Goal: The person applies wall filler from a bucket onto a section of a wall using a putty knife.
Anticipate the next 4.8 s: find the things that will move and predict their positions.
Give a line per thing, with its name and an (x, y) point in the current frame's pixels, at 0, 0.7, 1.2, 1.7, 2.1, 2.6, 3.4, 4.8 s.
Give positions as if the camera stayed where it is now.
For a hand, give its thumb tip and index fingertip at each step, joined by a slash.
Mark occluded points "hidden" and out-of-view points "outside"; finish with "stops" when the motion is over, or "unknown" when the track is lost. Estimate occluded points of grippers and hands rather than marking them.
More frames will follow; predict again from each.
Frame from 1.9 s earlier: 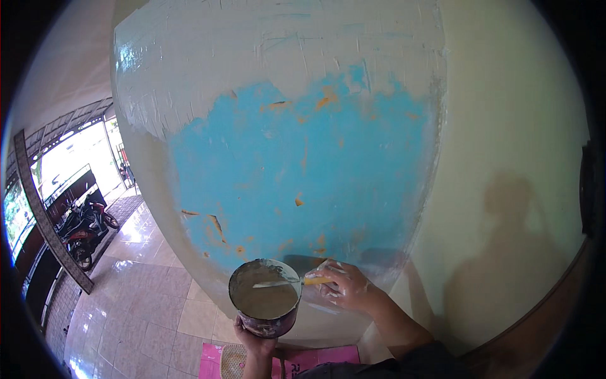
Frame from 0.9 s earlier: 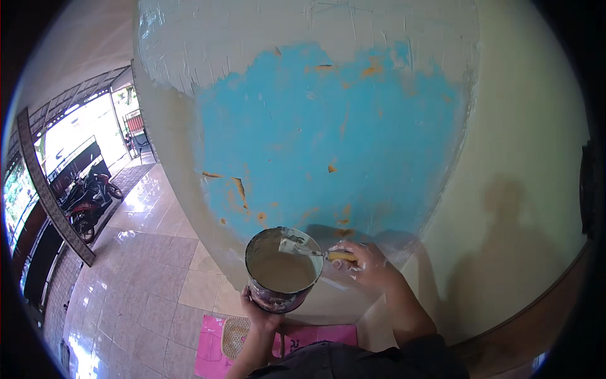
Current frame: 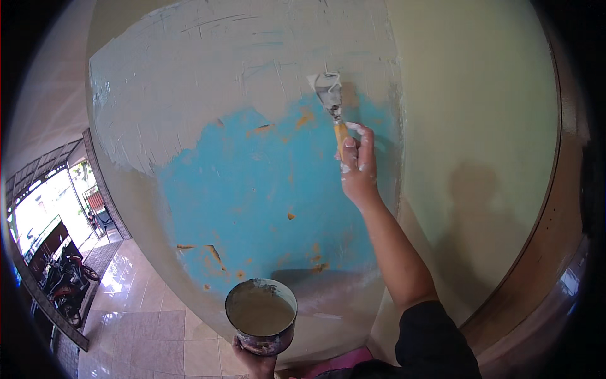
bucket of wall filler: (261, 316) (260, 316) (261, 315) (260, 317) (253, 317) (249, 320) (245, 318) (299, 352)
putty knife with yellow handle: (335, 112) (331, 141) (341, 135) (325, 129) (310, 117) (305, 107) (344, 166) (299, 311)
left hand: (233, 338)/(246, 320) (232, 338)/(245, 322) (235, 335)/(247, 319) (234, 340)/(244, 322) (231, 339)/(242, 322) (224, 339)/(237, 323) (225, 330)/(238, 316) (281, 373)/(281, 367)
right hand: (344, 140)/(346, 127) (333, 170)/(342, 154) (342, 161)/(352, 147) (327, 165)/(335, 145) (314, 156)/(323, 138) (310, 144)/(323, 126) (349, 189)/(358, 175) (309, 318)/(309, 319)

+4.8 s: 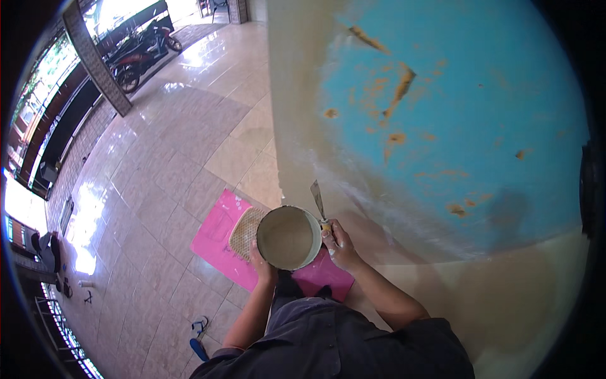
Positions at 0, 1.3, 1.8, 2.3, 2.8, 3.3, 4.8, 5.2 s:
putty knife with yellow handle: (323, 216) (308, 214) (421, 185) hidden hidden hidden (575, 138) (551, 123)
left hand: (257, 243)/(264, 236) (245, 226)/(248, 224) (366, 130)/(371, 106) (461, 58)/(478, 27) (461, 59)/(475, 27) (460, 62)/(479, 31) (481, 81)/(485, 32) (551, 179)/(549, 157)
right hand: (323, 232)/(323, 229) (318, 220)/(309, 223) (433, 214)/(413, 195) unknown

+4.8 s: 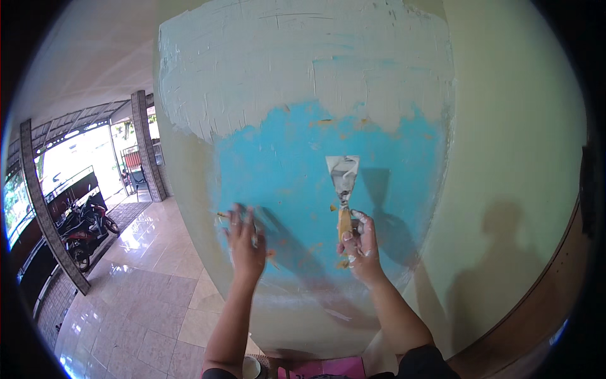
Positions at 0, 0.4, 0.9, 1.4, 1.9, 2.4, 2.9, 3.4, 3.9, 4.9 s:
putty knife with yellow handle: (345, 197) (308, 221) (298, 125) (297, 141) (298, 145) (295, 193) (333, 215) (348, 206) (321, 146) (345, 173)
left hand: (267, 233)/(253, 209) (325, 248)/(324, 235) (294, 155)/(289, 140) (297, 179)/(282, 141) (310, 181)/(292, 147) (306, 228)/(288, 199) (336, 249)/(324, 219) (315, 257)/(318, 223) (235, 203)/(225, 181) (238, 207)/(224, 182)
right hand: (345, 233)/(349, 216) (331, 251)/(334, 235) (383, 183)/(385, 172) (384, 182)/(384, 175) (385, 184)/(385, 179) (382, 189)/(383, 181) (333, 258)/(328, 234) (348, 232)/(339, 214) (326, 175)/(328, 160) (333, 197)/(347, 188)

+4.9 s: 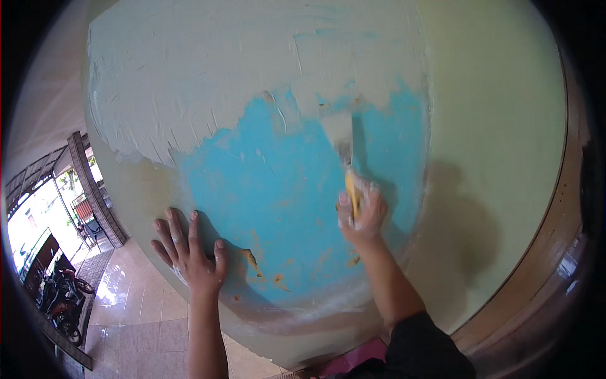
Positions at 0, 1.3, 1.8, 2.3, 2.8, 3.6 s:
putty knife with yellow handle: (346, 159) (321, 107) (371, 108) (385, 72) (402, 119) (368, 255)
left hand: (218, 239)/(191, 212) (218, 241)/(190, 214) (220, 244)/(193, 218) (233, 251)/(205, 228) (276, 231)/(249, 204) (366, 281)/(354, 262)
right hand: (339, 192)/(353, 176) (322, 153)/(334, 138) (366, 147)/(376, 138) (382, 107)/(391, 100) (403, 151)/(412, 139) (381, 274)/(379, 260)

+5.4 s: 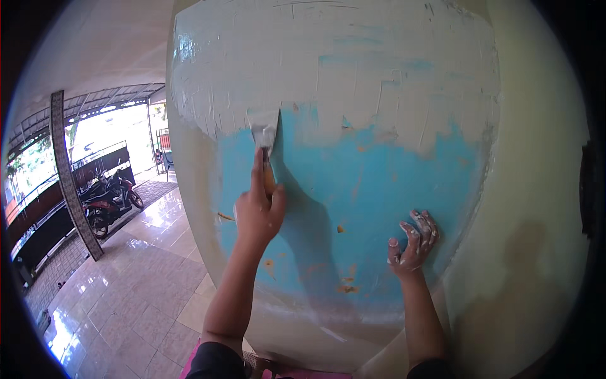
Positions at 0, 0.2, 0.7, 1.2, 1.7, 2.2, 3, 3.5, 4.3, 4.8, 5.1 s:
putty knife with yellow handle: (265, 149) (270, 197) (254, 199) (233, 204) (220, 184) (197, 155) (184, 156) (181, 47) (214, 164) (236, 147) (217, 139)
left hand: (283, 195)/(258, 156) (278, 230)/(258, 194) (262, 230)/(241, 197) (242, 230)/(224, 198) (225, 210)/(210, 180) (202, 184)/(189, 155) (188, 188)/(177, 155) (183, 82)/(177, 57) (216, 199)/(203, 164) (241, 186)/(228, 151) (226, 169)/(209, 142)
right hand: (397, 237)/(404, 224) (395, 230)/(404, 214) (394, 199)/(404, 180) (396, 201)/(405, 182) (397, 200)/(406, 181) (399, 200)/(408, 180) (387, 203)/(397, 182) (382, 206)/(391, 186) (386, 210)/(393, 197) stops

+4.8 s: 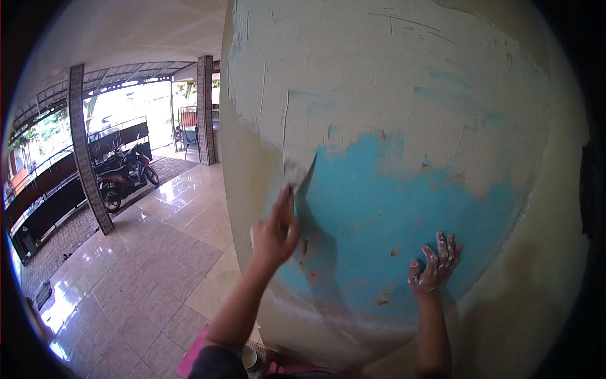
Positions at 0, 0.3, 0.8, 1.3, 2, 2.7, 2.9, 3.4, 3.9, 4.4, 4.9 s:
putty knife with yellow handle: (293, 183) (275, 177) (268, 178) (266, 209) (287, 214) (316, 175) (344, 106) (318, 156) (292, 182) (356, 129) (341, 207)
left hand: (294, 222)/(285, 188) (284, 209)/(267, 179) (271, 208)/(251, 180) (268, 229)/(255, 208) (293, 248)/(278, 224) (322, 210)/(305, 182) (345, 156)/(334, 122) (320, 187)/(306, 160) (295, 206)/(284, 182) (360, 165)/(349, 135) (346, 236)/(336, 211)
right hand: (418, 260)/(426, 247) (418, 260)/(426, 248) (418, 261)/(425, 250) (417, 262)/(424, 252) (418, 263)/(426, 252) (414, 263)/(420, 252) (412, 264)/(418, 253) (414, 261)/(421, 250) (433, 234)/(441, 221) (432, 238)/(440, 224) (422, 246)/(432, 230)

